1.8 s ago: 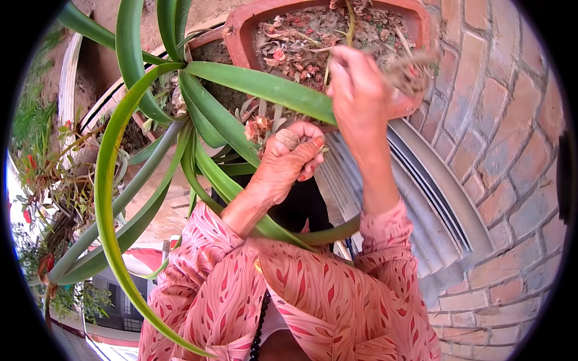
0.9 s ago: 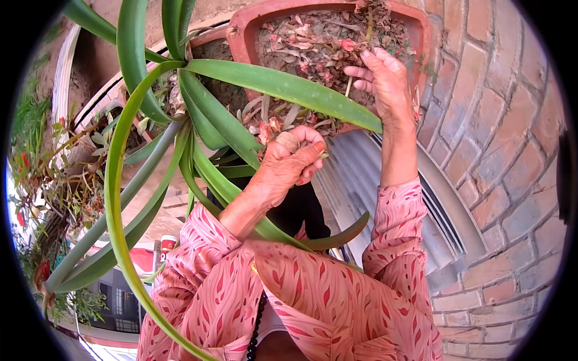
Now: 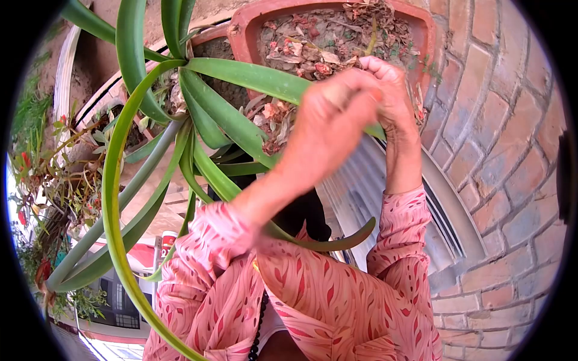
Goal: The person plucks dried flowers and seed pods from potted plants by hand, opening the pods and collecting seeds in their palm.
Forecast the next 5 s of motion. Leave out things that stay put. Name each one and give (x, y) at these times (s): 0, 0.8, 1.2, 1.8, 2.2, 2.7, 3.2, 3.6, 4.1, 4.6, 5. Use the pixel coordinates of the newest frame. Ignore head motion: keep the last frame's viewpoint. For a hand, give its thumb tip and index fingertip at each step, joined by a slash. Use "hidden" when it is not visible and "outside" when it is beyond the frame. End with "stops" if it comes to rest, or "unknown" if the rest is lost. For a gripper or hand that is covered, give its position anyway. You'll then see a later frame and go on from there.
withered plant stalk with dried leaves: (330, 68) (366, 63) (347, 65) (319, 92) (319, 92) (319, 92) (297, 95) (300, 108) (304, 114) (300, 100) (306, 92)
left hand: (374, 94)/(379, 101) (343, 69)/(343, 73) (351, 97)/(350, 99) (335, 160)/(340, 161) (312, 148)/(318, 150) (291, 143)/(296, 146) (293, 150)/(299, 154) (291, 155)/(298, 158) (288, 158)/(296, 159) stops
right hand: (354, 69)/(353, 67) (350, 74)/(349, 70) (358, 58)/(353, 51) (402, 84)/(406, 73) (360, 104)/(357, 99) (459, 89)/(459, 68) (301, 60)/(303, 50) (326, 65)/(335, 53) (348, 78)/(371, 55) (318, 108)/(311, 97) (319, 100)/(324, 90)

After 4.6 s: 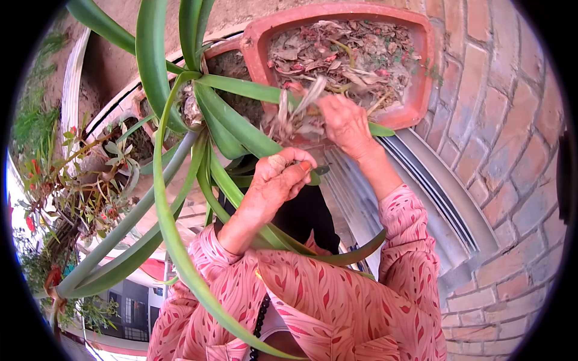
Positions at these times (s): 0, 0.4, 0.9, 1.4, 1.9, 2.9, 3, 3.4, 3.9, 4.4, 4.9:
handful of green seed pods: hidden hidden hidden hidden hidden hidden hidden hidden (289, 232) (227, 255) (220, 301)
withered plant stalk with dried leaves: (312, 108) (317, 100) (338, 94) (345, 91) (345, 92) (332, 85) (331, 83) (315, 95) (348, 61) stops
left hand: (306, 164)/(313, 166) (303, 162)/(310, 165) (301, 162)/(307, 164) (302, 158)/(309, 161) (300, 152)/(307, 154) (303, 148)/(309, 153) (304, 148)/(311, 152) (308, 159)/(320, 160) (262, 204)/(328, 191) (163, 225)/(248, 222) (165, 274)/(215, 303)
right hand: (329, 115)/(321, 105) (329, 107)/(333, 98) (348, 88)/(359, 65) (401, 74)/(402, 66) (399, 73)/(396, 73) (317, 120)/(312, 98) (320, 116)/(316, 105) (330, 111)/(324, 98) (406, 154)/(417, 134) (243, 278)/(230, 292) (235, 331)/(222, 322)

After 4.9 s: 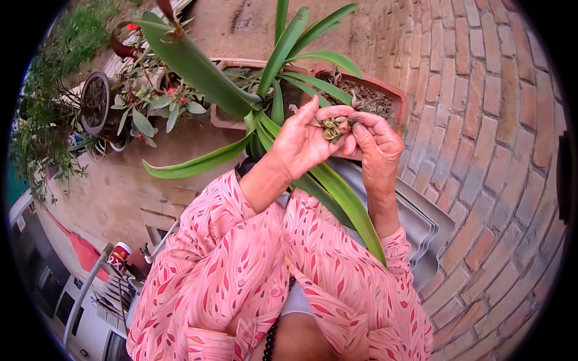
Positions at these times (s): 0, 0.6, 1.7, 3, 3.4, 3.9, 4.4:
handful of green seed pods: (334, 128) (245, 172) hidden (162, 197) (142, 196) (138, 180) (136, 163)
left hand: (311, 98)/(351, 109) (229, 143)/(264, 150) (214, 202)/(230, 204) (156, 184)/(163, 182) (136, 185)/(144, 181) (133, 169)/(141, 164) (131, 154)/(138, 148)
right hand: (358, 125)/(353, 117) (313, 160)/(316, 151) (219, 189)/(220, 186) (118, 152)/(119, 150) (155, 77)/(161, 75) (151, 80)/(152, 82) (123, 94)/(124, 98)

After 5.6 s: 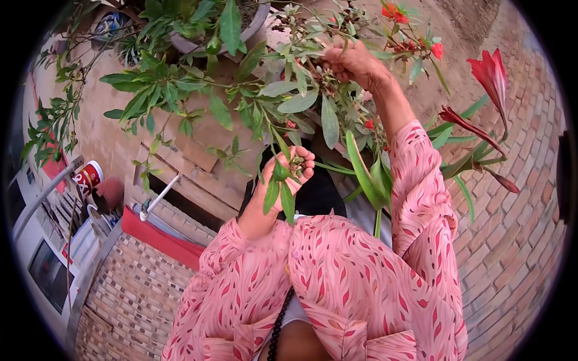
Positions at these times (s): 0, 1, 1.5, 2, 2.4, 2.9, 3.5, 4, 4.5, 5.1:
handful of green seed pods: (296, 165) (291, 177) (286, 189) (292, 199) (292, 205) (292, 205) (291, 206) (294, 199) (285, 199) (273, 195)
left hand: (289, 149)/(301, 153) (291, 160)/(299, 164) (285, 171)/(293, 177) (288, 183)/(297, 188) (288, 192)/(296, 194) unknown
right hand: (322, 54)/(331, 61) (338, 166)/(335, 165) (372, 151)/(369, 149) (367, 139)/(363, 134) (388, 147)/(388, 141) (385, 134)/(386, 130) (367, 136)/(366, 136) (300, 206)/(297, 200) (291, 191)/(289, 185) (360, 73)/(352, 71)

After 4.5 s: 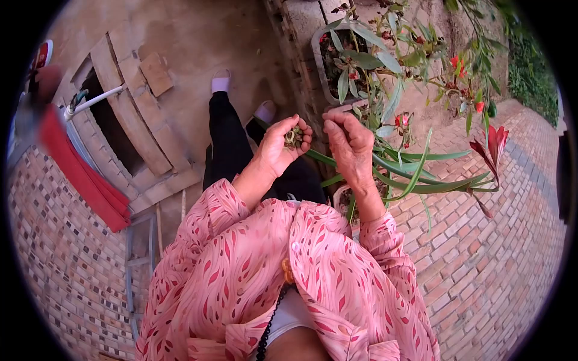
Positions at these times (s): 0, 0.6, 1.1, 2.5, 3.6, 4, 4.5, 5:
handful of green seed pods: (294, 137) (292, 123) (301, 127) (292, 134) (304, 127) (335, 107) (324, 114) (290, 119)
left hand: (294, 117)/(299, 126) (292, 102)/(299, 112) (301, 106)/(308, 117) (293, 114)/(298, 125) (305, 107)/(311, 117) (336, 86)/(344, 94) (324, 93)/(333, 102) (295, 99)/(299, 110)
right hand: (329, 127)/(329, 118) (406, 74)/(401, 69) (396, 87)/(397, 85) (444, 72)/(447, 66) (477, 73)/(475, 71) (356, 117)/(360, 113) (357, 135)/(356, 125) (361, 137)/(370, 123)

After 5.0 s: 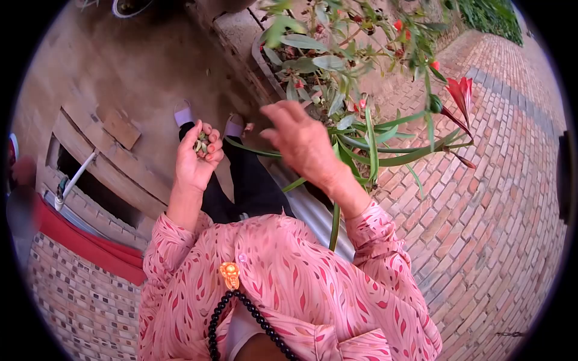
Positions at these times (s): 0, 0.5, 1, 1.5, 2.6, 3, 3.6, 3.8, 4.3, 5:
handful of green seed pods: (201, 144) (200, 160) (205, 160) (210, 156) (212, 146) (189, 147) (191, 148) (199, 148) (210, 148) (213, 145)
left hand: (198, 123)/(205, 132) (196, 139)/(203, 148) (201, 138)/(209, 147) (205, 134)/(213, 144) (207, 125)/(216, 132) (185, 126)/(191, 136) (186, 126)/(193, 135) (194, 126)/(202, 135) (207, 126)/(214, 137) (207, 125)/(217, 131)
right hand: (270, 132)/(273, 113) (353, 22)/(353, 29) (345, 17)/(338, 20) (359, 10)/(353, 12) (275, 102)/(267, 101) (300, 94)/(292, 93) (335, 114)/(328, 112) (313, 122)/(306, 119) (325, 109)/(325, 104) (326, 105)/(320, 105)

